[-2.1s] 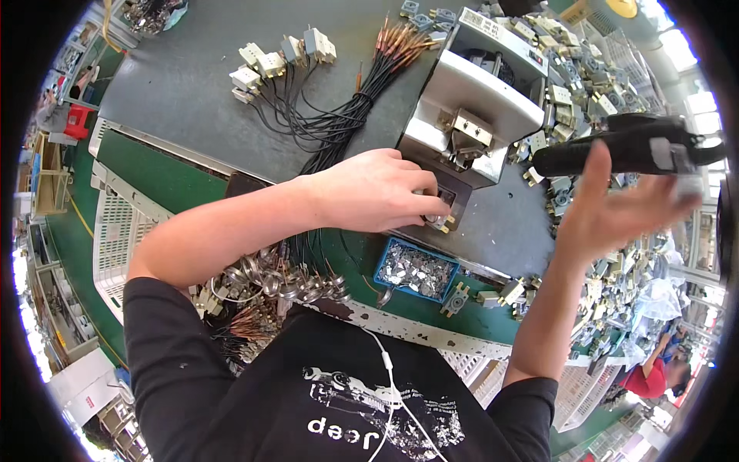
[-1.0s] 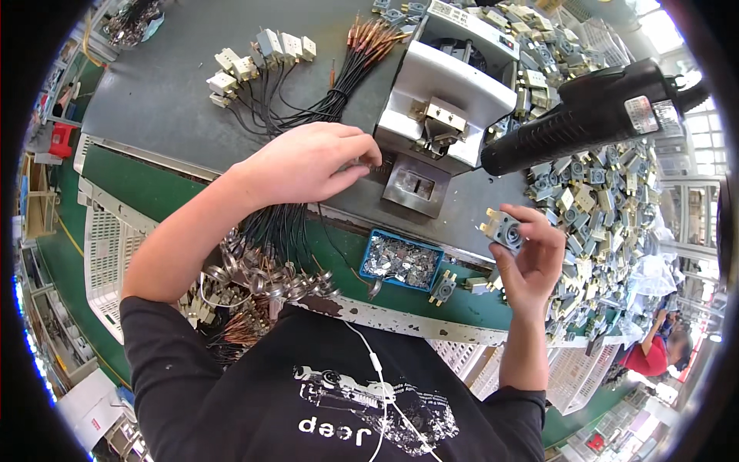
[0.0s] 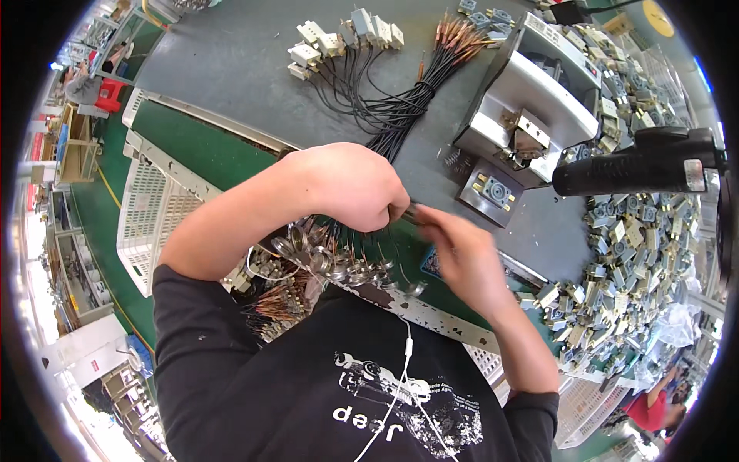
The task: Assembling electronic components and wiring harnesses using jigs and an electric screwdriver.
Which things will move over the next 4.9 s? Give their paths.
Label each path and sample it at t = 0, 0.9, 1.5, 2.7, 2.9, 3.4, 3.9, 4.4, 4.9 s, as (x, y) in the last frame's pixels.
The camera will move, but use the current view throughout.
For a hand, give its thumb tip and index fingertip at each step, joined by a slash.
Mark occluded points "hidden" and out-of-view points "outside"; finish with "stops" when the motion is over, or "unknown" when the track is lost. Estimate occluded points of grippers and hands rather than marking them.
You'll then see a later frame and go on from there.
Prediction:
black electric screwdriver: (641, 167) (641, 167) (641, 167) (641, 167) (641, 167) (641, 167) (641, 167) (661, 220) (647, 171)
silver disc with black capillary lead: (413, 289) hidden hidden (524, 225) (516, 232) (497, 238) (496, 192) stops
left hand: (374, 211)/(384, 217) (457, 185)/(464, 173) (486, 195)/(492, 190) (464, 203)/(479, 197) (455, 210)/(480, 208) (473, 240)/(480, 215) (481, 201)/(496, 181) stops
right hand: (435, 235)/(422, 213) (512, 235)/(509, 218) (502, 259)/(506, 244) (533, 223)/(517, 212) (517, 243)/(512, 214) (491, 250)/(489, 221) unknown

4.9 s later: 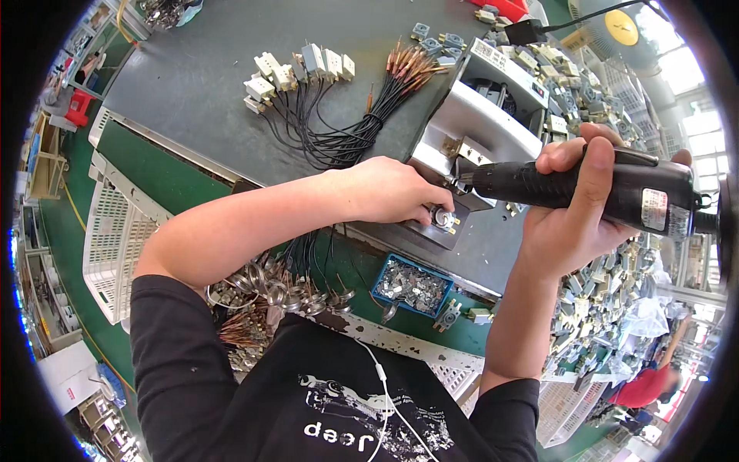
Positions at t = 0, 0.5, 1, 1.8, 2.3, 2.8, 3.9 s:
black electric screwdriver: (589, 188) (572, 165) (565, 168) (566, 189) (568, 173) (565, 216) (545, 209)
right hand: (598, 146)/(672, 148) (560, 111)/(654, 115) (563, 109)/(655, 111) (576, 127)/(600, 126) (555, 123)/(651, 114) (557, 177)/(647, 169) (531, 178)/(619, 148)

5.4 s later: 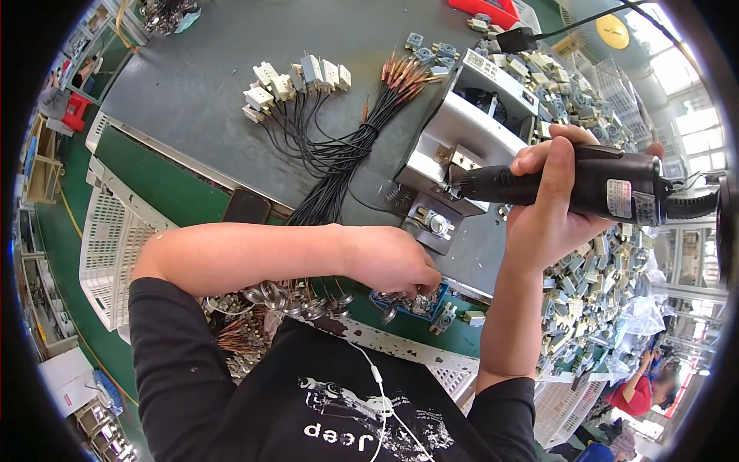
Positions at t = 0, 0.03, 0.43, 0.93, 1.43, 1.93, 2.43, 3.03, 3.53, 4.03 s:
black electric screwdriver: (563, 187) (563, 187) (554, 148) (565, 182) (545, 204) (535, 204) (520, 162) (514, 177) (516, 185) (584, 199)
left hand: (410, 298)/(419, 288) (410, 297)/(418, 288) (418, 281)/(425, 272) (416, 235)/(413, 221) (411, 232)/(415, 223) (409, 230)/(413, 224) (419, 226)/(416, 207) (423, 227)/(422, 206) (420, 235)/(415, 214) (424, 242)/(447, 222)
right hand: (558, 138)/(651, 145) (560, 138)/(652, 147) (532, 111)/(613, 75) (532, 135)/(625, 114) (511, 165)/(620, 146) (498, 166)/(611, 147) (469, 149)/(519, 107) (442, 154)/(561, 79) (459, 162)/(567, 99) (589, 164)/(634, 139)

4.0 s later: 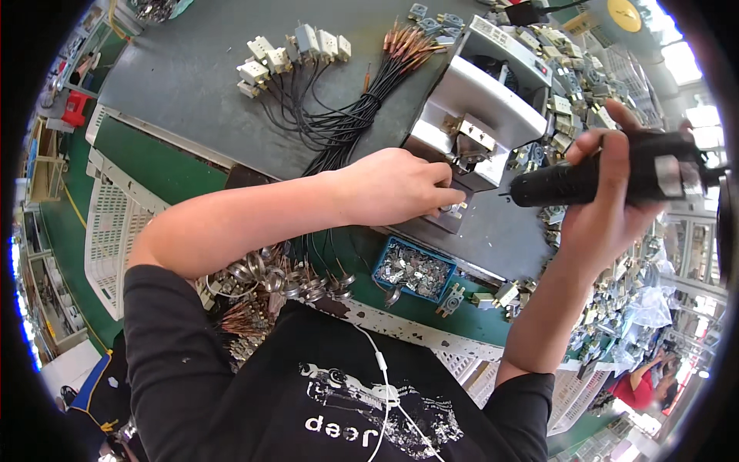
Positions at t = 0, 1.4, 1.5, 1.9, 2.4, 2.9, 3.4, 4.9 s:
black electric screwdriver: (606, 176) (604, 145) stops
grey thermostat body with brass tabs: (454, 208) (338, 33) stops
silver disc with black capillary lead: hidden hidden hidden (337, 285) (352, 290) (393, 294) hidden hidden
left hand: (431, 217)/(456, 196) (390, 179)/(388, 166) (392, 161)/(399, 143) (363, 131)/(373, 121) (314, 212)/(316, 217) (314, 228)/(328, 222) (360, 190)/(369, 176) (432, 202)/(446, 193)
right hand: (614, 136)/(659, 115) (447, 224)/(453, 206) (445, 213)/(449, 196) (452, 214)/(450, 200) (334, 240)/(325, 228) (365, 242)/(363, 241) (439, 238)/(440, 204) (453, 256)/(454, 241)

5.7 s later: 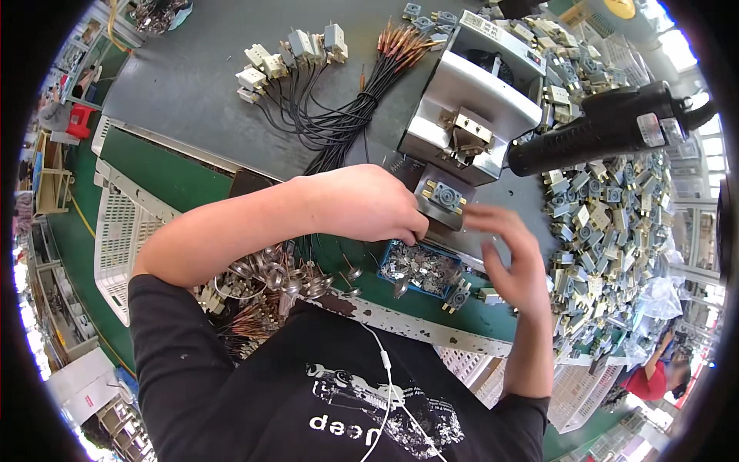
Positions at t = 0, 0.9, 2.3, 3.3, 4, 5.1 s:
black electric screwdriver: (598, 133) (598, 133) (598, 133) (598, 133) (596, 168) (558, 88)
silver disc with black capillary lead: hidden (487, 251) (454, 223) (448, 198) (447, 197) (452, 201)
left hand: (407, 247)/(407, 237) (437, 237)/(448, 220) (423, 225)/(413, 205) (433, 205)/(455, 188) (433, 205)/(444, 188) (436, 208)/(455, 191)
right hand: (488, 243)/(469, 222) (476, 257)/(487, 238) (457, 235)/(459, 201) (664, 200)/(702, 187) (661, 136)/(630, 87) (533, 52)/outside

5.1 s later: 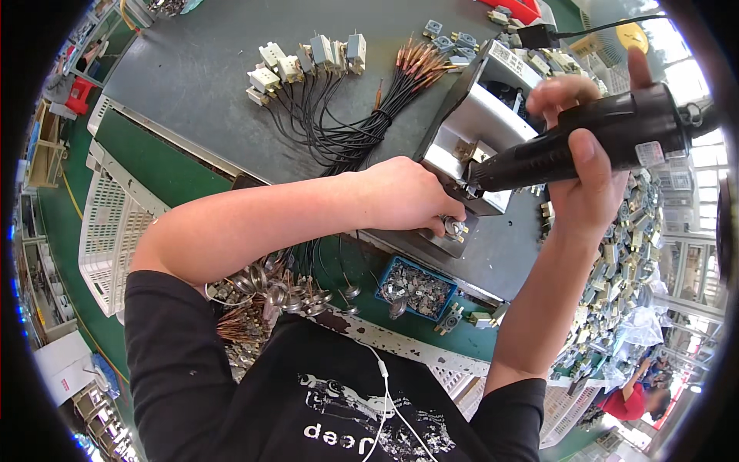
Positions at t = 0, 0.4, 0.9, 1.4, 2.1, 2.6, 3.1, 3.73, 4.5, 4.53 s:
black electric screwdriver: (583, 144) (586, 176) (587, 182) (586, 185) (581, 226) (570, 230) (564, 235) (584, 250) (589, 204) (589, 203)
left hand: (438, 233)/(456, 217) (433, 233)/(452, 220) (434, 234)/(452, 222) (438, 234)/(458, 219) (436, 232)/(450, 216) (436, 233)/(451, 217) (434, 233)/(451, 217) (401, 285)/(402, 282) (417, 294)/(421, 286) (418, 293)/(422, 286)
right hand: (570, 111)/(631, 47) (580, 128)/(663, 123) (588, 131)/(677, 142) (584, 131)/(676, 157) (581, 188)/(660, 180) (569, 194)/(649, 182) (540, 196)/(594, 175) (620, 226)/(613, 192) (603, 163)/(682, 184) (604, 163)/(683, 184)

